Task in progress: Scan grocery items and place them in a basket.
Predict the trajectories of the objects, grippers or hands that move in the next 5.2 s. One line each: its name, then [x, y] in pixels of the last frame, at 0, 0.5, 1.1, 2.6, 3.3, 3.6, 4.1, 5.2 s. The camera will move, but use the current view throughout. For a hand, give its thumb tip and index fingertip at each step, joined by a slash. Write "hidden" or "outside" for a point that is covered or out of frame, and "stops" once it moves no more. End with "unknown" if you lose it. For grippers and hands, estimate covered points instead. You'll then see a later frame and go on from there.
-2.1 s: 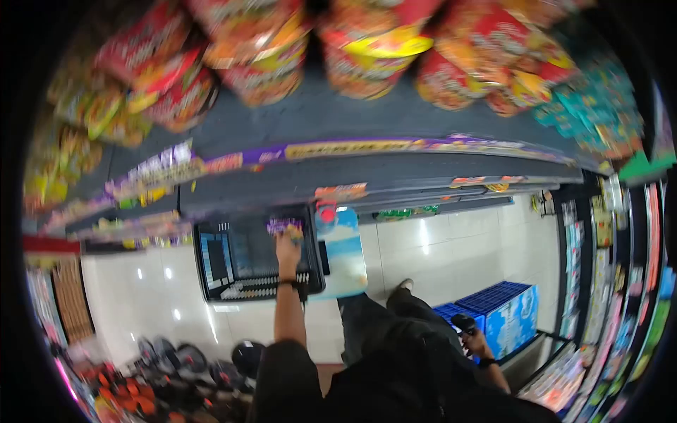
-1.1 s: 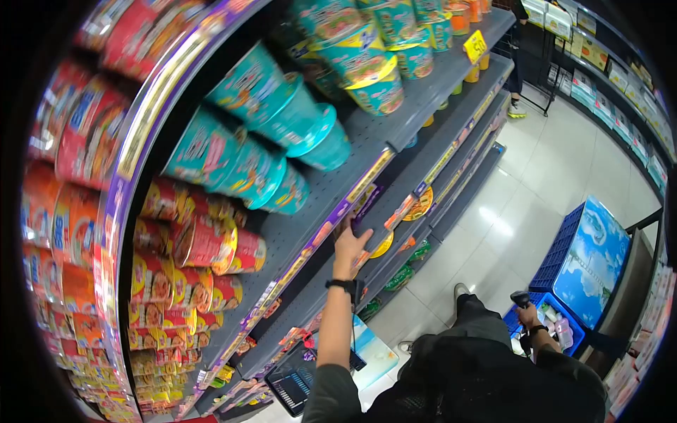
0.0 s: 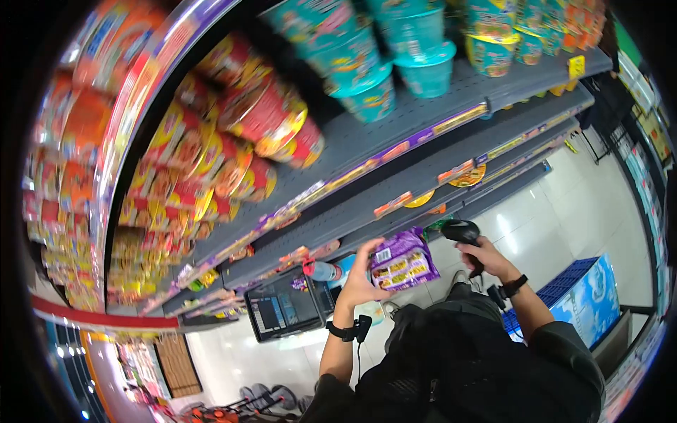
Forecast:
black handheld barcode scanner: [462, 234] [328, 303] [292, 361] [362, 297] [401, 276] [443, 244] [521, 228] [544, 236]
purple noodle packet: [402, 260] [306, 320] [277, 371] [300, 306] [303, 294] stops
left hand: [398, 291]/[393, 241] [295, 332]/[287, 312] [274, 367]/[266, 358] [302, 304]/[296, 302] [300, 283]/[297, 280] [336, 245]/[330, 239] [380, 146]/[364, 132] [361, 145]/[346, 131]
right hand: [451, 239]/[448, 244] [320, 320]/[322, 306] [299, 366]/[293, 357] [357, 305]/[361, 305] [395, 284]/[398, 285] [438, 253]/[439, 253] [518, 239]/[515, 239] [542, 247]/[539, 247]

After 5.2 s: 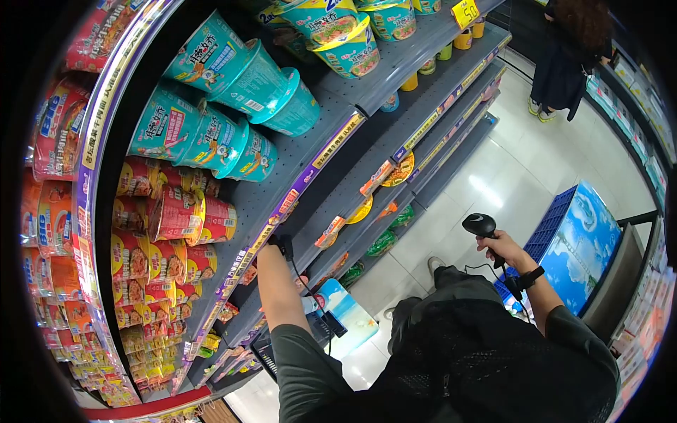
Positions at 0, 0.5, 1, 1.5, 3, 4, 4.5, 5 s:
black handheld barcode scanner: [480, 226] [479, 230] [476, 229] [481, 227] [366, 322] [394, 329] [385, 356] [392, 347]
purple and yellow noodle packet: hidden [298, 218] [298, 221] [304, 229] [338, 369] [299, 366] [298, 345] [301, 349]
left hand: [278, 209]/[261, 201] [289, 214]/[273, 204] [306, 216]/[285, 204] [306, 223]/[288, 211] [324, 384]/[320, 384] [284, 373]/[282, 368] [284, 352]/[279, 348] [293, 354]/[289, 357]
right hand: [480, 240]/[479, 239] [477, 243]/[476, 242] [476, 241]/[474, 240] [480, 239]/[480, 239] [378, 330]/[375, 319] [394, 336]/[400, 338] [383, 362]/[388, 360] [392, 356]/[396, 355]

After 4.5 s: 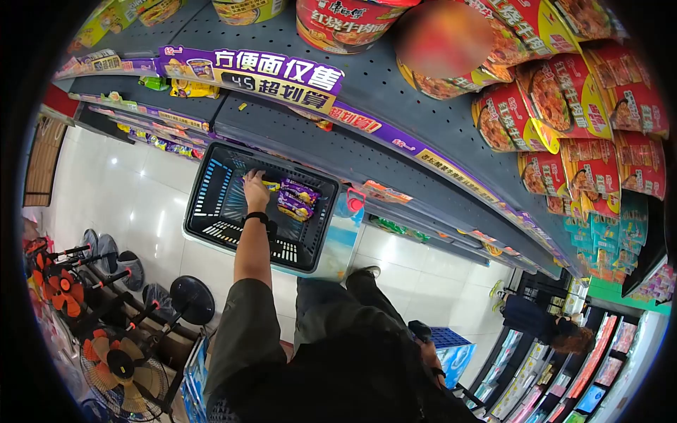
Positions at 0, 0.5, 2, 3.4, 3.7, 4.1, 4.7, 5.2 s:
black handheld barcode scanner: [421, 331] [432, 329] [420, 329] [452, 337] [445, 344] [462, 342] [447, 340] [482, 324]
purple noodle packet: [295, 207] [295, 207] [283, 230] hidden hidden hidden hidden hidden
purple and yellow noodle packet: [267, 186] [260, 192] [272, 153] stops
purple and yellow noodle packet: hidden hidden hidden [548, 180] [529, 140] [530, 146] [538, 174] [530, 257]
left hand: [263, 183]/[264, 171] [270, 200]/[251, 192] [295, 255]/[290, 246] [543, 198]/[561, 180] [525, 157]/[531, 143] [535, 158]/[541, 144] [544, 185]/[551, 174] [534, 268]/[542, 265]
right hand: [414, 335]/[415, 336] [423, 335]/[422, 336] [415, 334]/[414, 336] [451, 336]/[448, 339] [444, 343]/[441, 347] [461, 341]/[456, 343] [446, 341]/[441, 343] [479, 329]/[476, 330]

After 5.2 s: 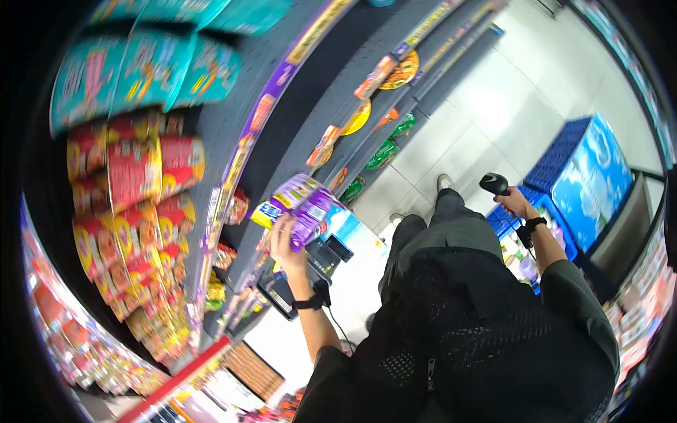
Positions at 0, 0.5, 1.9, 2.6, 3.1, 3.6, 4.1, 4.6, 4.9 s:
black handheld barcode scanner: [495, 185] [347, 293] [414, 269] [435, 282] [428, 275] [423, 274] [424, 269] [416, 267] [423, 277]
purple noodle packet: hidden [320, 277] [320, 277] [322, 272] [303, 276] [304, 283] [297, 280] [299, 279] [300, 272]
purple and yellow noodle packet: [299, 209] [314, 309] [284, 287] [289, 283] stops
left hand: [296, 227]/[293, 215] [326, 318]/[318, 311] [286, 287]/[281, 289] [324, 276]/[323, 281] [301, 272]/[308, 271] [303, 273]/[311, 274] [309, 273]/[311, 272] [306, 274]/[303, 274] [310, 266]/[304, 265]
right hand: [494, 198]/[498, 198] [360, 290]/[353, 279] [411, 274]/[417, 274] [431, 289]/[439, 287] [424, 281]/[432, 279] [421, 281]/[427, 279] [422, 277]/[429, 274] [414, 276]/[421, 274] [421, 283]/[428, 284]

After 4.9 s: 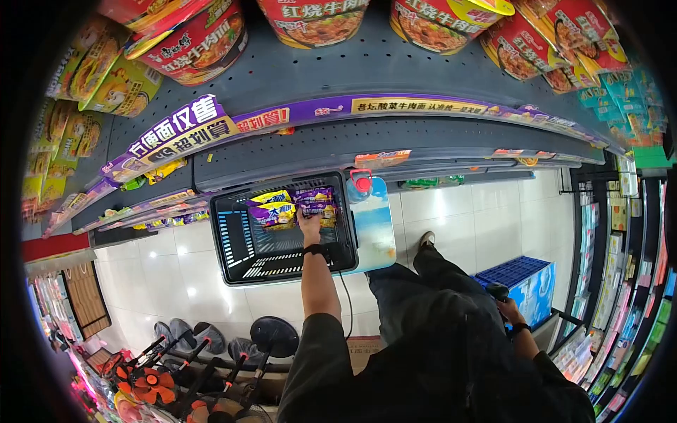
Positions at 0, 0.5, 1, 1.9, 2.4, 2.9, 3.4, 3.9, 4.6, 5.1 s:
black handheld barcode scanner: [498, 293] [502, 284] [502, 285] [532, 260] [537, 277] [533, 281] [537, 272] [548, 265] [553, 300] [509, 335]
purple noodle packet: [317, 210] [317, 215] [317, 207] [317, 228] stops
purple and yellow noodle packet: hidden hidden hidden hidden hidden [515, 51] [517, 56] [514, 130] [463, 312] [435, 325]
left hand: [324, 213]/[306, 205] [318, 218]/[321, 220] [328, 210]/[328, 210] [503, 162]/[496, 150] [553, 91]/[553, 67] [558, 92]/[553, 68] [565, 100]/[555, 75] [583, 172]/[595, 157] [543, 333]/[549, 333] [484, 374]/[482, 374]
right hand: [495, 298]/[496, 301] [497, 292]/[498, 295] [499, 288]/[499, 293] [535, 262]/[534, 262] [535, 277]/[533, 281] [531, 282]/[529, 286] [536, 274]/[533, 276] [545, 267]/[543, 268] [560, 294]/[556, 289] [516, 340]/[513, 330]

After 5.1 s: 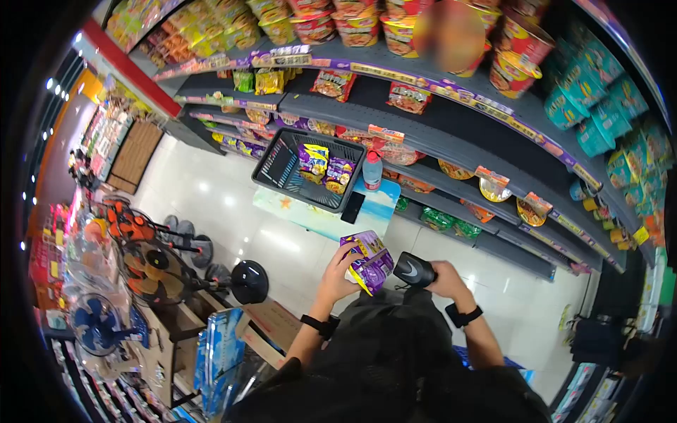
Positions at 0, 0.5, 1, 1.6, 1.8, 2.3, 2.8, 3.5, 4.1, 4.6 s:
black handheld barcode scanner: [415, 271] [397, 274] [386, 241] [354, 220] [351, 228] [347, 235] [342, 217] [344, 156] [350, 158] [354, 159]
purple and yellow noodle packet: [367, 261] [340, 261] [300, 200] [320, 185] [316, 176] [310, 171] stops
black plastic shopping basket: [309, 171] [309, 171] [309, 171] [309, 171] [309, 171] [309, 171] [309, 171] [321, 160] [323, 166] [322, 168]
left hand: [368, 276]/[363, 254] [331, 275]/[325, 255] [288, 192]/[281, 177] [308, 164]/[302, 158] [304, 156]/[298, 149] [296, 180]/[292, 180] [288, 200]/[287, 188] [280, 140]/[274, 142] stops
right hand: [421, 285]/[422, 270] [399, 286]/[403, 277] [385, 251]/[393, 246] [347, 227]/[355, 222] [344, 235]/[353, 232] [343, 242]/[351, 239] [333, 223]/[338, 224] [345, 162]/[353, 152] [351, 166]/[357, 156] [351, 164]/[358, 157]

